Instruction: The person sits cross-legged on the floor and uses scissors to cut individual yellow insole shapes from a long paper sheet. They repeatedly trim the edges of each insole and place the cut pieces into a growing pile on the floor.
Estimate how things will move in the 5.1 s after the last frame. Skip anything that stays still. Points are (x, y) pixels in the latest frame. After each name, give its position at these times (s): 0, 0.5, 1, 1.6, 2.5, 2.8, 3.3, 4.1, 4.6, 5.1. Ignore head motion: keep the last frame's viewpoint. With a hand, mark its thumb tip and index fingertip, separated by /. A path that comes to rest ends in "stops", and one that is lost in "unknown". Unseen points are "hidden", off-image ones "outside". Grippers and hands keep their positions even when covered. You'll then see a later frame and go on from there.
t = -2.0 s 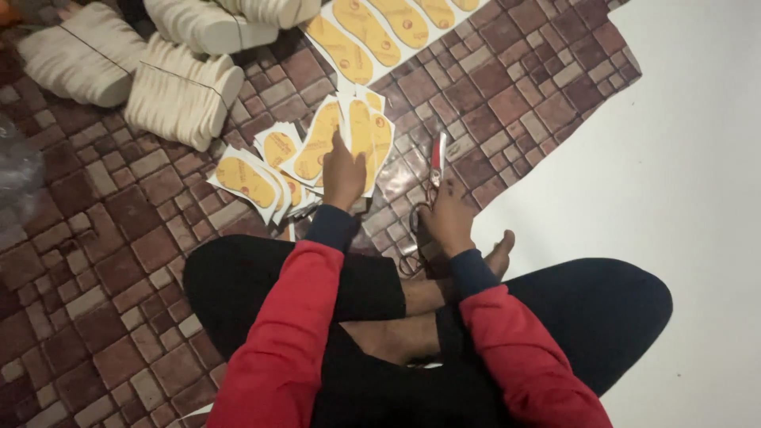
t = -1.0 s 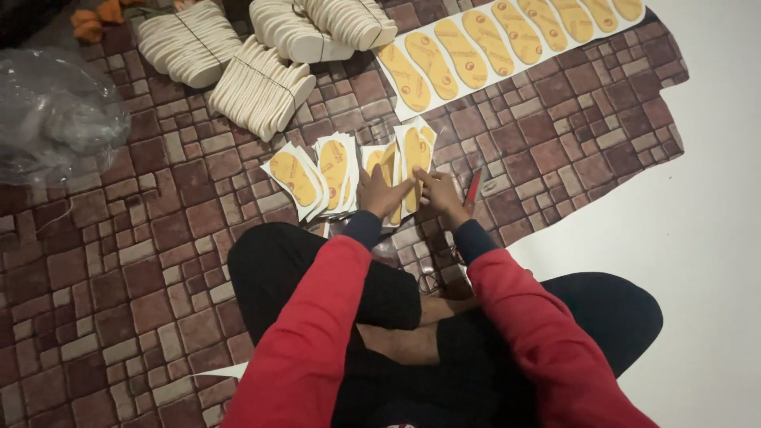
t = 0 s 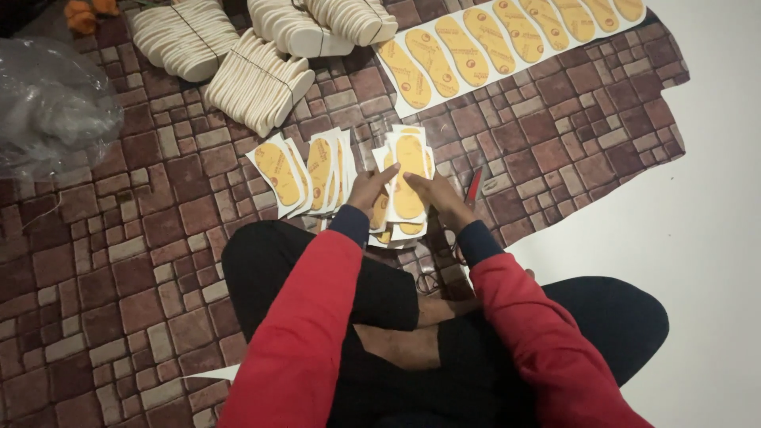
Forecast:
long paper sheet of yellow insoles: (509, 36) (509, 36) (509, 36) (509, 36) (509, 36) (509, 36) (509, 36) (514, 23) (513, 17) (515, 23)
stack of cut yellow insoles: (404, 184) (411, 178) (418, 174) (421, 151) (414, 158) (411, 161) (383, 189) (383, 180) stops
left hand: (409, 163)/(382, 168) (391, 167)/(379, 162) (409, 170)/(388, 153) (424, 184)/(404, 139) (422, 194)/(420, 167) (413, 155)/(384, 141) (381, 172)/(355, 136) (406, 170)/(411, 160) (403, 171)/(407, 162) (409, 168)/(413, 162)
right hand: (394, 178)/(406, 171) (409, 173)/(414, 171) (407, 178)/(413, 169) (410, 185)/(456, 129) (407, 196)/(426, 152) (404, 179)/(433, 145) (382, 184)/(388, 173) (402, 110)/(424, 101) (412, 100)/(428, 91) (428, 107)/(442, 94)

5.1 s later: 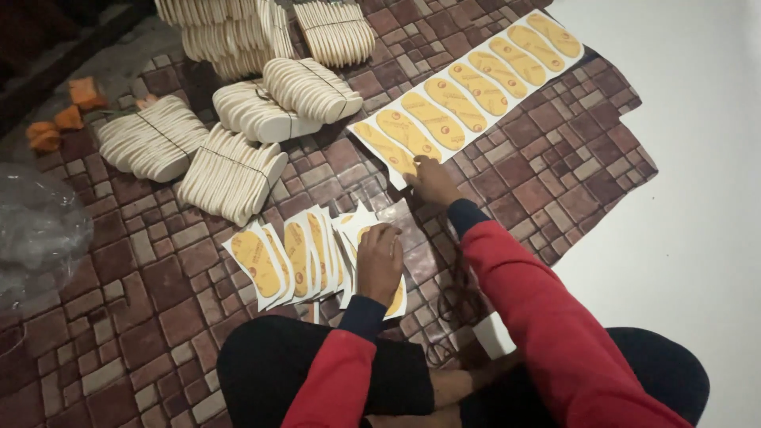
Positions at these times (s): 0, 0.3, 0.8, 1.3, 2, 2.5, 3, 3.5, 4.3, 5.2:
red-handled scissors: (458, 283) (458, 283) (458, 283) (458, 283) (458, 283) (476, 330) (500, 365) (514, 346) (491, 317) (491, 291)
long paper sheet of yellow insoles: (473, 90) (477, 113) (472, 159) (472, 225) (550, 215) stops
left hand: (398, 242)/(401, 234) (412, 232)/(409, 224) (425, 217)/(415, 211) (401, 274)/(397, 251) (425, 231)/(415, 221) (430, 231)/(417, 219) (422, 226)/(413, 221) (416, 228)/(409, 227) (419, 231)/(413, 225) (421, 233)/(402, 220)
right hand: (405, 173)/(416, 158) (435, 191)/(438, 176) (484, 204)/(482, 202) (536, 172)/(527, 182) (607, 241)/(611, 246) (448, 296)/(457, 276) (426, 310)/(429, 317) (450, 276)/(440, 303) (449, 274)/(450, 301) (458, 255)/(455, 276)

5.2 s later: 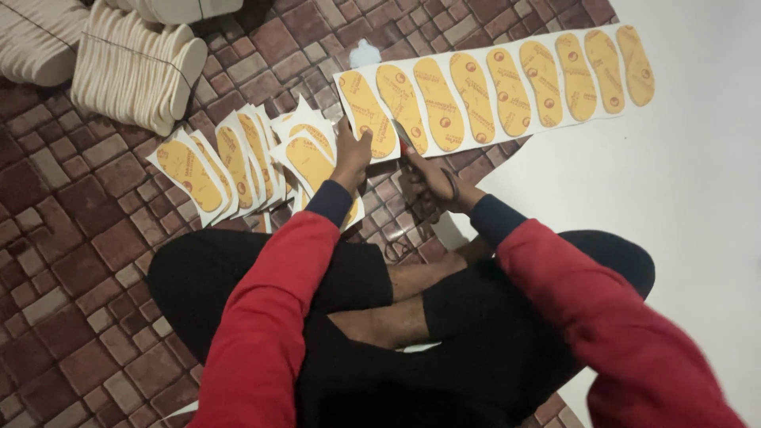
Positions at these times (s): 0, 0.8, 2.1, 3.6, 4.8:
red-handled scissors: (414, 160) (418, 133) (406, 125) (411, 104) (416, 138)
long paper sheet of yellow insoles: (505, 93) (506, 81) (503, 87) (524, 91) (499, 100)
cut yellow insole piece: hidden hidden hidden (385, 122) (321, 137)
left hand: (368, 129)/(347, 116) (383, 141)/(355, 108) (382, 138)/(354, 107) (398, 155)/(371, 117) (391, 145)/(386, 146)
right hand: (407, 148)/(407, 173) (412, 141)/(412, 175) (394, 126)/(409, 161) (387, 98)/(392, 149) (390, 170)/(408, 170)

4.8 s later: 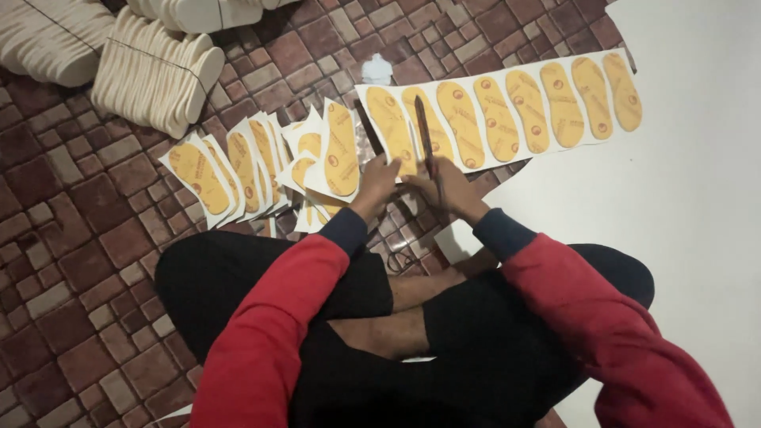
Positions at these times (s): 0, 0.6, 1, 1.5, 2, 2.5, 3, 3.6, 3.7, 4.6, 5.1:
red-handled scissors: (427, 149) (418, 187) (420, 184) (420, 180) (417, 172) (419, 159) (416, 150) (419, 147) (420, 146) (428, 148) (442, 136)
long paper sheet of yellow insoles: (509, 117) (496, 111) (500, 113) (500, 114) (500, 118) (502, 120) (501, 119) (514, 123) (517, 121) (525, 120) (510, 119)
cut yellow insole piece: hidden hidden hidden hidden hidden hidden hidden (389, 160) (389, 159) (328, 121) (332, 136)
left hand: (400, 157)/(394, 157) (376, 149)/(363, 143) (384, 146)/(366, 143) (389, 156)/(373, 150) (391, 161)/(373, 157) (393, 165)/(377, 163) (395, 166)/(378, 164) (406, 181)/(388, 176) (411, 182)/(390, 174) (322, 159)/(299, 123) (423, 164)/(414, 175)
right hand: (398, 180)/(416, 181) (400, 179)/(409, 201) (400, 177)/(414, 217) (404, 168)/(409, 202) (396, 160)/(404, 196) (388, 149)/(403, 187) (398, 155)/(412, 186) (402, 149)/(426, 180) (401, 147)/(423, 178) (424, 173)/(439, 167) (412, 166)/(428, 160)

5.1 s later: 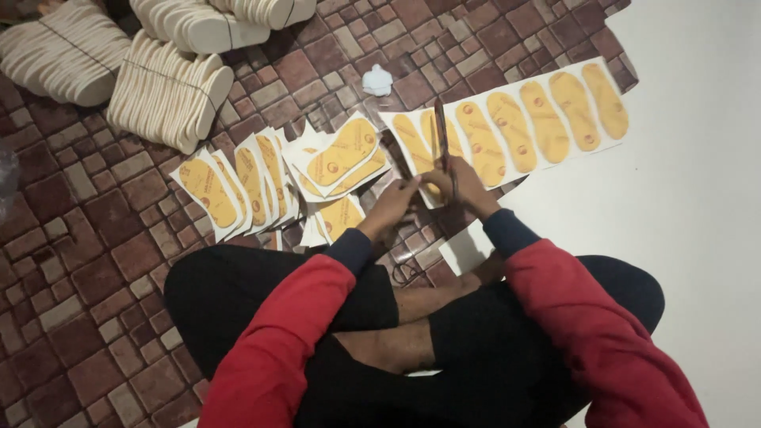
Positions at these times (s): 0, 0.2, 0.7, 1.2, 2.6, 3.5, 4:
red-handled scissors: (445, 149) (436, 159) (413, 212) (418, 205) (429, 183) (426, 167) (426, 152)
long paper sheet of yellow insoles: (511, 131) (501, 132) (486, 124) (485, 128) (484, 135) (490, 137) (500, 137)
left hand: (426, 176)/(418, 187) (412, 169)/(405, 167) (393, 155)/(374, 151) (392, 157)/(366, 149) (391, 166)/(364, 160) (397, 164)/(391, 159) (406, 168)/(405, 162)
right hand: (416, 178)/(431, 172) (403, 178)/(418, 175) (405, 203)/(391, 237) (412, 190)/(407, 225) (404, 178)/(421, 215) (400, 160)/(412, 201) (401, 140)/(406, 189)

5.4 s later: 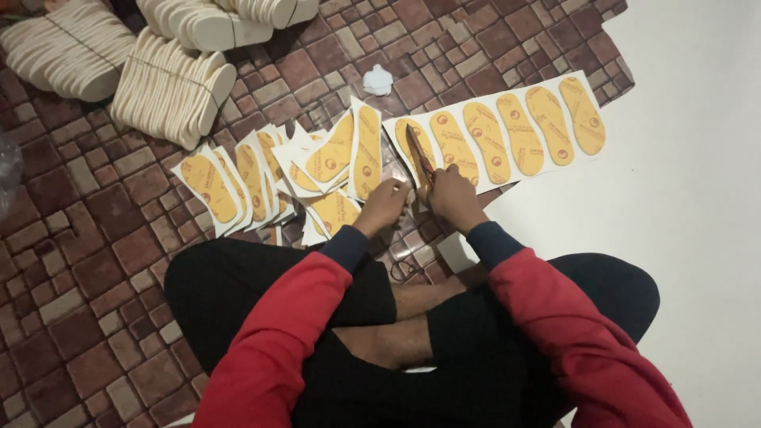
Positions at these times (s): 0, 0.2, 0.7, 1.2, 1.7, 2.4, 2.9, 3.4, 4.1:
red-handled scissors: (423, 166) (434, 158) (412, 215) (416, 193) (414, 194) (417, 186) (418, 182) (421, 171) (423, 162)
long paper sheet of yellow insoles: (502, 139) (481, 138) (469, 130) stops
left hand: (415, 188)/(410, 191) (426, 165)/(424, 180) (388, 162)/(374, 157) (389, 163)/(382, 163) (388, 164)/(382, 164) (394, 164)/(377, 156) (394, 165)/(380, 159) (393, 158)/(386, 159) (398, 153)/(391, 153)
right hand: (427, 189)/(438, 186) (409, 182)/(422, 182) (403, 204)/(392, 230) (413, 182)/(401, 217) (410, 179)/(406, 217) (391, 167)/(397, 201) (397, 156)/(396, 191) (401, 149)/(390, 191) (416, 153)/(403, 185)

